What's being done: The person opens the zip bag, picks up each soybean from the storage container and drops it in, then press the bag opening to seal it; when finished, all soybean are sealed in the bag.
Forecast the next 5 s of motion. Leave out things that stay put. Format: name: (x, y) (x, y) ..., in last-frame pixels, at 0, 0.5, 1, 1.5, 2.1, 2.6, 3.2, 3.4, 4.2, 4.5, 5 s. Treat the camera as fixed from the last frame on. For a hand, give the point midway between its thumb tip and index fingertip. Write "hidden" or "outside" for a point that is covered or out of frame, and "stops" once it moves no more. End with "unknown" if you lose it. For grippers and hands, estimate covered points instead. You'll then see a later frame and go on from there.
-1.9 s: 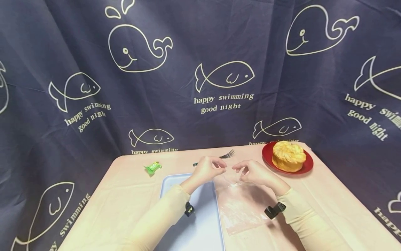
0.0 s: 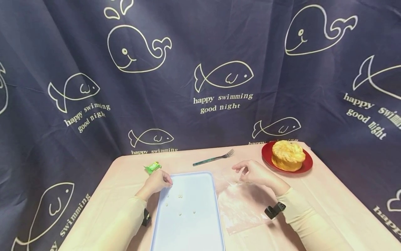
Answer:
soybean: (171, 185) (178, 176) (202, 167) (226, 170) hidden hidden hidden hidden hidden hidden hidden
soybean: (182, 197) (182, 197) (182, 197) (182, 197) (182, 197) (182, 197) (182, 197) (183, 197) (192, 182) (206, 173) (226, 169)
left hand: (174, 187) (181, 177) (206, 167) (230, 171) (226, 170) (196, 176) (186, 196) (186, 197) (195, 184) (210, 174) (229, 170)

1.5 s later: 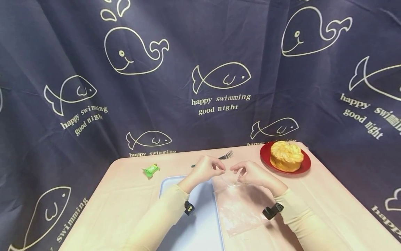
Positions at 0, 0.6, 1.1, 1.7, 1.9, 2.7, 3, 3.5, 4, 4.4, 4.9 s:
soybean: (180, 199) (180, 199) (180, 199) (180, 199) (181, 199) (190, 184) (205, 175) (224, 171) hidden hidden hidden
left hand: (228, 172) (225, 171) (194, 178) (185, 198) (185, 199) (194, 186) (208, 176) (227, 171) (228, 173) (213, 171) (193, 178)

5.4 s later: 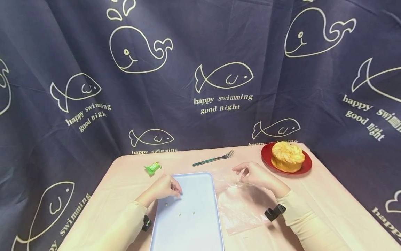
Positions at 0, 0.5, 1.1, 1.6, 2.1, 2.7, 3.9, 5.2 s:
soybean: (179, 197) (179, 197) (182, 190) (198, 175) (221, 168) (229, 172) hidden hidden
left hand: (184, 195) (183, 197) (186, 193) (202, 177) (225, 169) (232, 173) (189, 176) (170, 197)

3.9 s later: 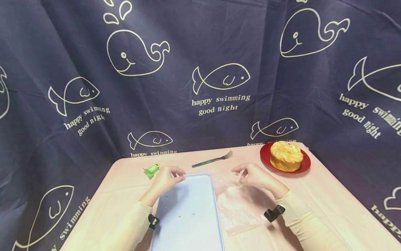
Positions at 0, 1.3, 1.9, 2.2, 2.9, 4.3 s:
soybean: (167, 197) (167, 198) (168, 198) (173, 188) (213, 171) hidden
left hand: (188, 177) (170, 199) (172, 198) (177, 189) (216, 172) (210, 170)

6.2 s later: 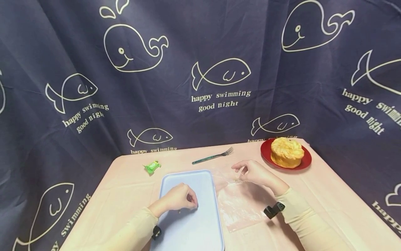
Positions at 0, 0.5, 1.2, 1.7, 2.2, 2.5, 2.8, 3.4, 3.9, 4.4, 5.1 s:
soybean: (195, 207) (218, 171) (227, 170) hidden hidden hidden hidden hidden hidden hidden hidden
soybean: (179, 212) (179, 212) (179, 212) (179, 212) (179, 212) (179, 212) (180, 212) (202, 184) (223, 168) (226, 170) hidden
left hand: (200, 207) (222, 172) (231, 171) (202, 186) (185, 208) (184, 214) (184, 214) (205, 185) (226, 169) (230, 170) (191, 176)

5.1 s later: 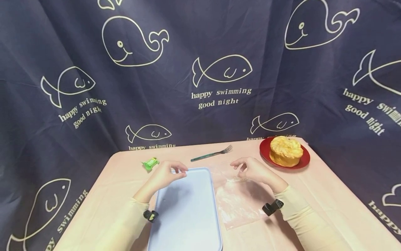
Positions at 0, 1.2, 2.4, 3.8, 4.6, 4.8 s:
soybean: (164, 202) (166, 200) (176, 208) (189, 195) (191, 196) (192, 195)
left hand: (190, 174) (169, 200) (179, 211) (194, 198) stops

